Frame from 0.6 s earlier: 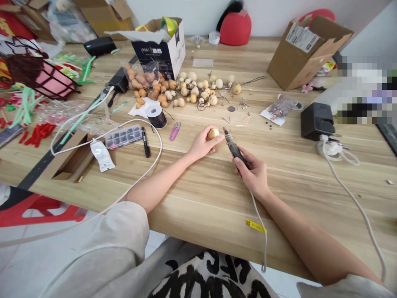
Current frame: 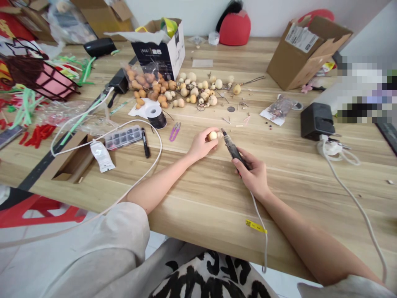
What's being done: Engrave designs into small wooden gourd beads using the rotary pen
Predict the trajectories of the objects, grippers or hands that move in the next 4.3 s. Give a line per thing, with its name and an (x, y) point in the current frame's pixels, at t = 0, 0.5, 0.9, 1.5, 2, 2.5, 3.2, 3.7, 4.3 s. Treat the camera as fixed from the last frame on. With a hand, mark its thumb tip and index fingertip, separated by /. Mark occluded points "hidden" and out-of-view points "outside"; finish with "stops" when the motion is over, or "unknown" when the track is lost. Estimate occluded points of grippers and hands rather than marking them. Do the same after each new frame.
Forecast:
left hand: (217, 142)/(220, 133) (222, 133)/(218, 134) (222, 134)/(218, 138) (220, 133)/(217, 137) (222, 136)/(218, 141) (221, 136)/(217, 139) (223, 137)/(217, 136) (216, 137)/(215, 131) (216, 130)/(212, 132)

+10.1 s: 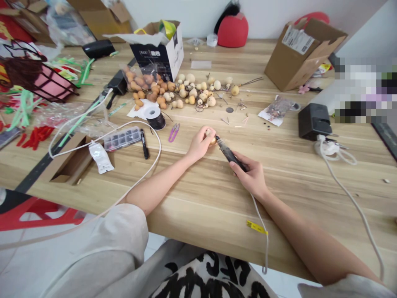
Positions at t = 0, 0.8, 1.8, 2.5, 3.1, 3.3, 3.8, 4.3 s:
left hand: (216, 130)/(215, 134) (212, 129)/(210, 131) (211, 127)/(209, 130) stops

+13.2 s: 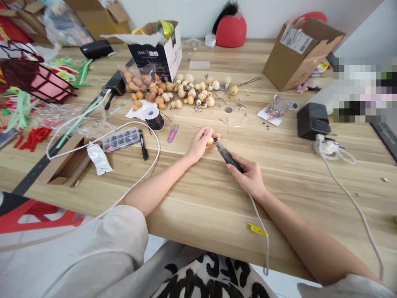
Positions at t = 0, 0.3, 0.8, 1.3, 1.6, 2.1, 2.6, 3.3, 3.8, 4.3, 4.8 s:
left hand: (214, 127)/(213, 134) (214, 127)/(214, 134) (214, 127)/(214, 135) (213, 126)/(212, 134) (214, 127)/(213, 135) (211, 124)/(210, 132) (211, 126)/(207, 130) stops

